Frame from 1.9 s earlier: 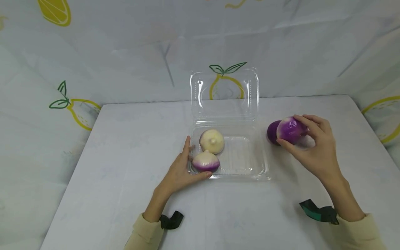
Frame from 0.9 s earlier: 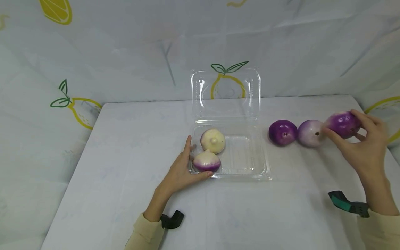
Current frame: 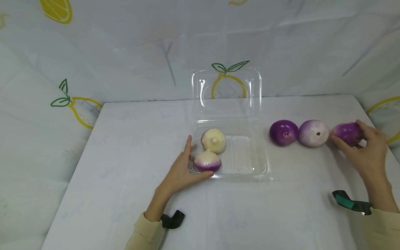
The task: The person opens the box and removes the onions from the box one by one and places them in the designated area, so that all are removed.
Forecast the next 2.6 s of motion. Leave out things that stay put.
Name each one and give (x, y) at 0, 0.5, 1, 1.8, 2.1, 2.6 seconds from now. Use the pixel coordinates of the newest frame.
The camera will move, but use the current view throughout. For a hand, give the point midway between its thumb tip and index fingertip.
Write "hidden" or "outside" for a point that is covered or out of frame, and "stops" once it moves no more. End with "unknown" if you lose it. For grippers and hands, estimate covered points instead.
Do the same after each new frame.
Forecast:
right hand: (354, 129) (354, 129) (354, 130) (356, 128) (349, 123) (314, 123)

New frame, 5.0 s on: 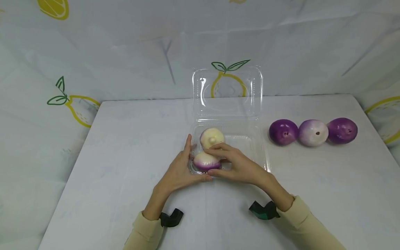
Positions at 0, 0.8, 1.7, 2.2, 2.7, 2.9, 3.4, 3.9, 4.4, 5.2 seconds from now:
purple and white onion: (207, 162) (209, 161) (220, 153) (238, 148) (266, 147) (275, 149) (289, 155) (290, 158) stops
right hand: (211, 163) (214, 160) (225, 152) (247, 146) (276, 145) (286, 147) (300, 153) (301, 157) (301, 158) (303, 155)

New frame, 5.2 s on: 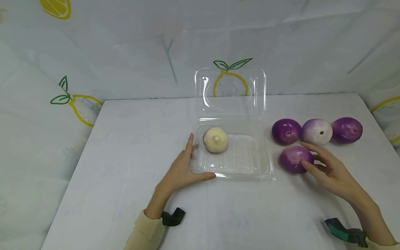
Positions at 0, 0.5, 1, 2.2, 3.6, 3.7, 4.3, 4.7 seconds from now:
right hand: (307, 155) (306, 159) (309, 156) (314, 156) (261, 137) (254, 135) (227, 133) (226, 131)

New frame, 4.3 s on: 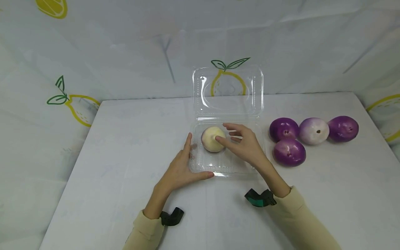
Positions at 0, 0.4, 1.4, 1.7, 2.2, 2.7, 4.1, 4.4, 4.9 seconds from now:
purple and white onion: (214, 140) (214, 140) (211, 148) (211, 152) (212, 151) (211, 154) (219, 149) (223, 142) (237, 139)
right hand: (225, 132) (224, 131) (216, 148) (215, 150) (217, 151) (217, 153) (224, 150) (228, 143) (242, 140)

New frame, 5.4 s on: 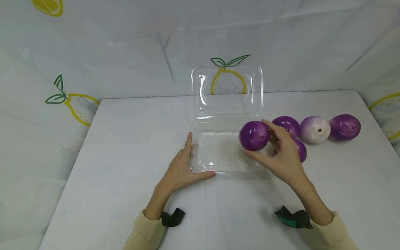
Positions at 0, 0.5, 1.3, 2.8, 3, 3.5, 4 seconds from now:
purple and white onion: (254, 136) (273, 135) (319, 141) (326, 152) stops
right hand: (258, 138) (278, 138) (325, 146) (331, 154) stops

